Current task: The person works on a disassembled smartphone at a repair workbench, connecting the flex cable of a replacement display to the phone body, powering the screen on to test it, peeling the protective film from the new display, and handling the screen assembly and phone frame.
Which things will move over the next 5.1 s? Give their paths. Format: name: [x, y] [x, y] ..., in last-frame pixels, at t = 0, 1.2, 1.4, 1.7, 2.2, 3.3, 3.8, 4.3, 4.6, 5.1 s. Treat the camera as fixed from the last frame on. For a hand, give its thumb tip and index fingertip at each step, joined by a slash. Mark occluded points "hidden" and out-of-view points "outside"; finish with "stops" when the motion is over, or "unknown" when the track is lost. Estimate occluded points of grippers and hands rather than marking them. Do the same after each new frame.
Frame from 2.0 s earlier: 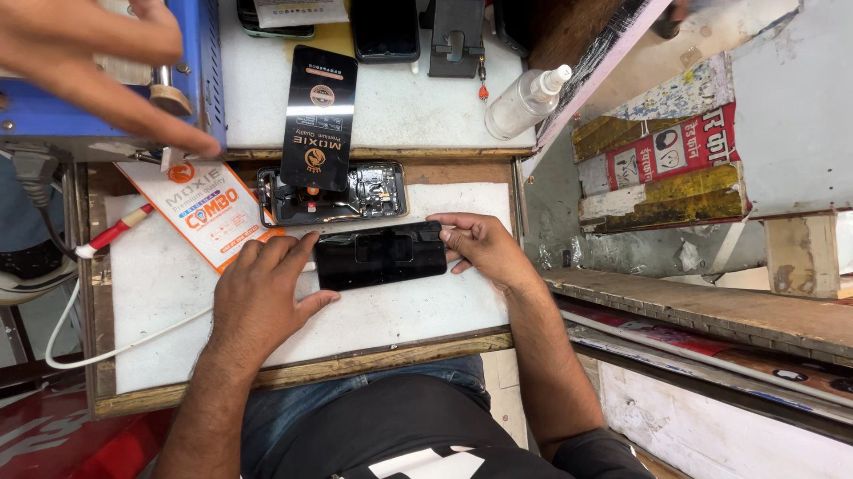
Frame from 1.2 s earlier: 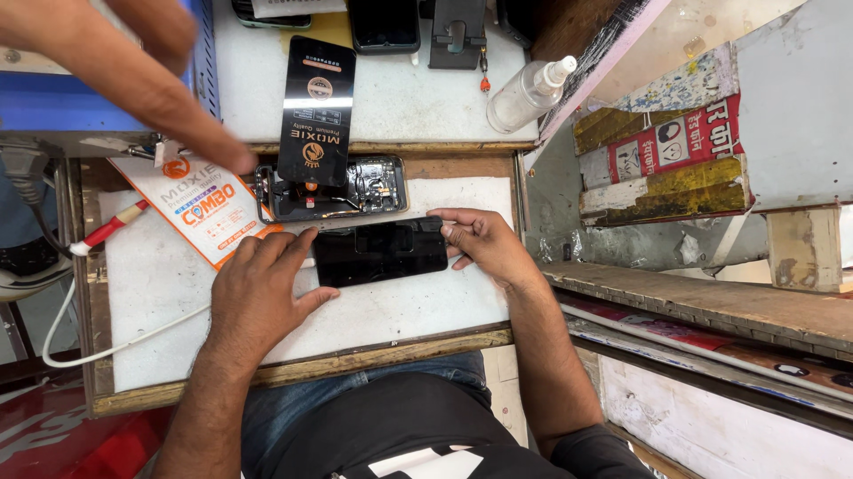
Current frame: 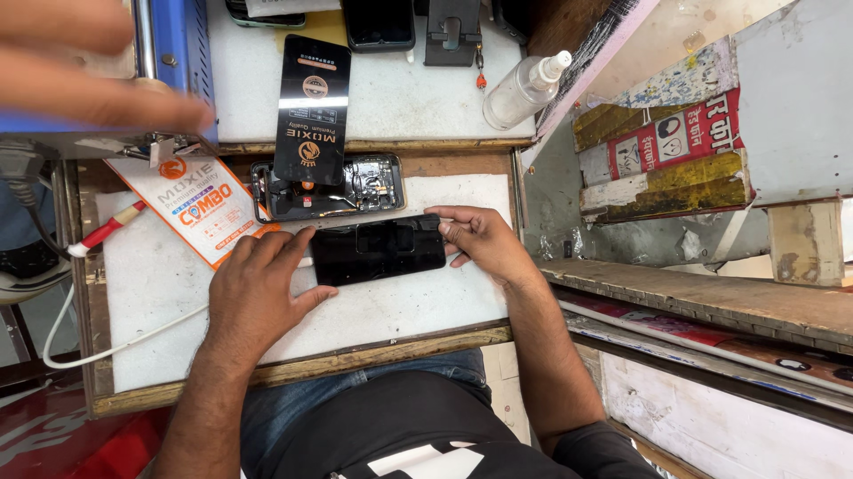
black smartphone with exposed battery: [377, 250] [379, 252] [380, 252] [378, 254] [387, 253] [423, 280] stops
Moxie replacement display with yellow back: [313, 110] [313, 110] [313, 110] [313, 110] [313, 110] [340, 220] [364, 228] [366, 233] stops
left hand: [334, 299]/[306, 231] [331, 302]/[314, 250] [345, 344]/[343, 325] [437, 471]/[453, 440] [380, 367]/[348, 301] [289, 278]/[324, 236] [204, 349]/[82, 311] [392, 248]/[369, 192] [398, 248]/[373, 189] [359, 247]/[328, 194]
right hand: [442, 227]/[430, 214] [442, 226]/[429, 214] [441, 226]/[429, 214] [441, 227]/[428, 213] [439, 228]/[426, 214] [405, 163]/[376, 157] [366, 201]/[362, 192] [365, 213]/[362, 203] [367, 214]/[364, 204] [370, 205]/[364, 195]

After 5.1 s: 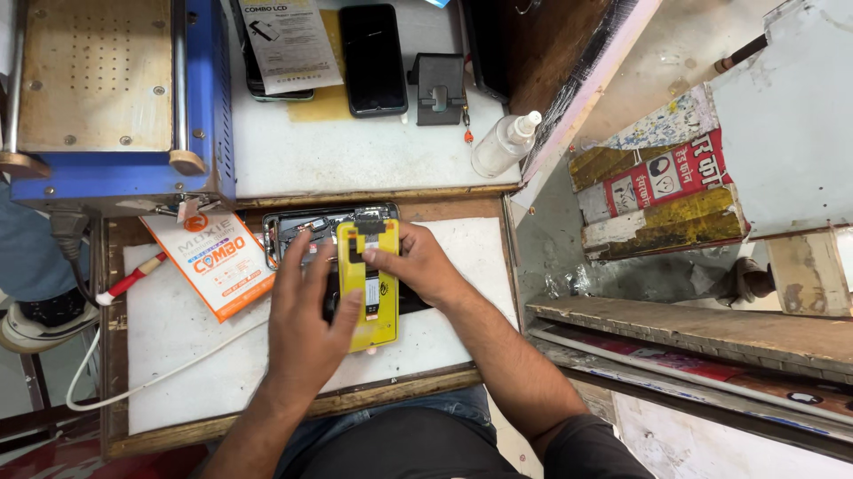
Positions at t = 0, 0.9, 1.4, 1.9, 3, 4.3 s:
Moxie replacement display with yellow back: [368, 283] [331, 263] [390, 219] [316, 272] [379, 225] [381, 227]
left hand: [358, 290]/[329, 243] [306, 231]/[280, 197] [340, 298]/[326, 274] [259, 291]/[248, 278] [308, 282]/[302, 272] [343, 288]/[337, 262]
right hand: [369, 252]/[363, 243] [361, 293]/[350, 269] [375, 258]/[374, 232] [345, 280]/[341, 267] [399, 214]/[392, 202] [395, 222]/[389, 213]

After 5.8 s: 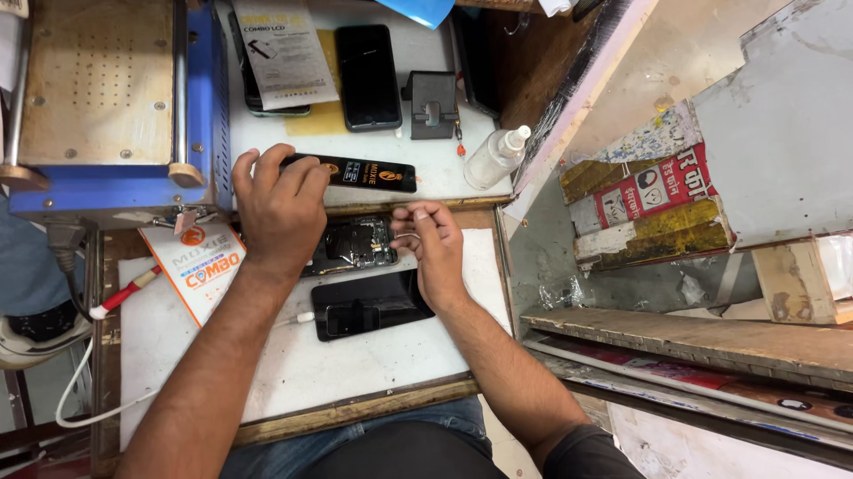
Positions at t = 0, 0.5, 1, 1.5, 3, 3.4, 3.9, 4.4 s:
left hand: [330, 157]/[334, 155] [311, 223]/[297, 191] [376, 299]/[379, 289] [353, 291]/[352, 246] [298, 257]/[275, 225] [289, 245]/[278, 239] [358, 286]/[372, 267] [268, 270]/[220, 231]
right hand: [418, 208]/[406, 205] [406, 214]/[395, 216] [397, 235]/[388, 232] [373, 283]/[366, 271] [367, 268]/[366, 256] [371, 254]/[373, 249] [387, 240]/[387, 232] [413, 223]/[408, 208]

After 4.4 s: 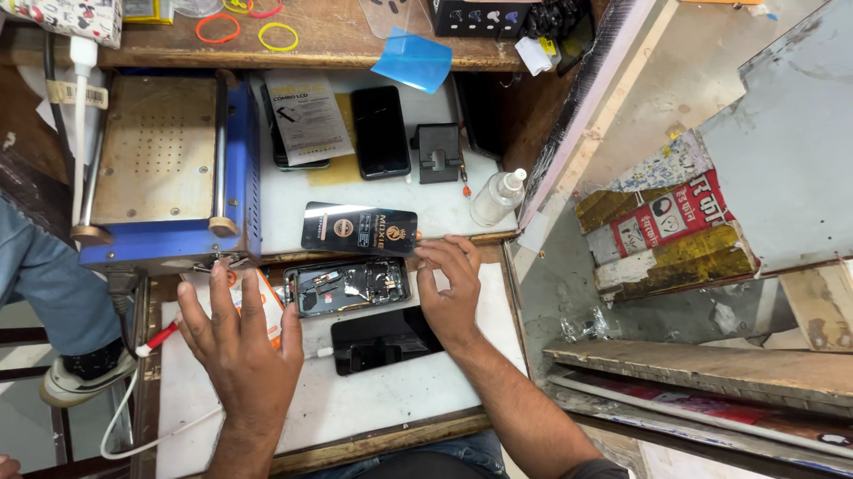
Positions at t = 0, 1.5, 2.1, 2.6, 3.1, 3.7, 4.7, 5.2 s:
left hand: [293, 313]/[253, 279] [319, 355]/[315, 344] [362, 337]/[339, 297] [307, 367]/[301, 342] [355, 385]/[331, 331] [327, 382]/[321, 345] [337, 350]/[327, 327] [324, 362]/[320, 343]
right hand: [424, 264]/[419, 251] [426, 263]/[425, 247] [446, 284]/[441, 273] [455, 309]/[451, 289] [463, 303]/[453, 288] [423, 357]/[422, 305] [424, 329]/[424, 288] [424, 326]/[424, 288]

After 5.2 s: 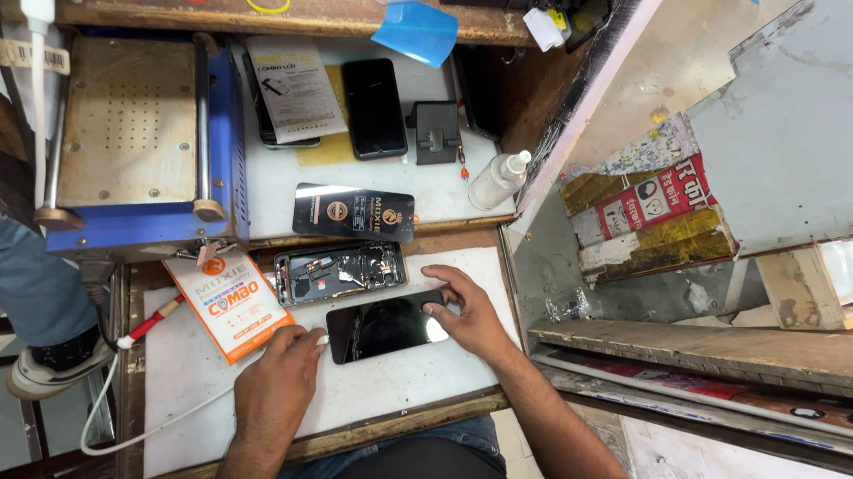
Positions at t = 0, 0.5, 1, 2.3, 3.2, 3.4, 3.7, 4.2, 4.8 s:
black smartphone with exposed battery: [388, 326] [388, 327] [389, 326] [312, 330] [311, 331] [289, 326] [298, 327] [326, 334] [362, 312]
left hand: [322, 350]/[317, 331] [327, 349]/[321, 335] [320, 348]/[314, 338] [305, 350]/[329, 309] [292, 347]/[323, 309] [271, 349]/[308, 306] [284, 346]/[310, 302] [304, 350]/[338, 313] [338, 327]/[337, 301]
right hand: [423, 312]/[423, 274] [425, 310]/[424, 274] [426, 309]/[426, 271] [327, 318]/[325, 297] [345, 322]/[348, 303] [352, 355]/[350, 338] [343, 365]/[339, 354] [360, 331]/[357, 300] [389, 290]/[369, 275]

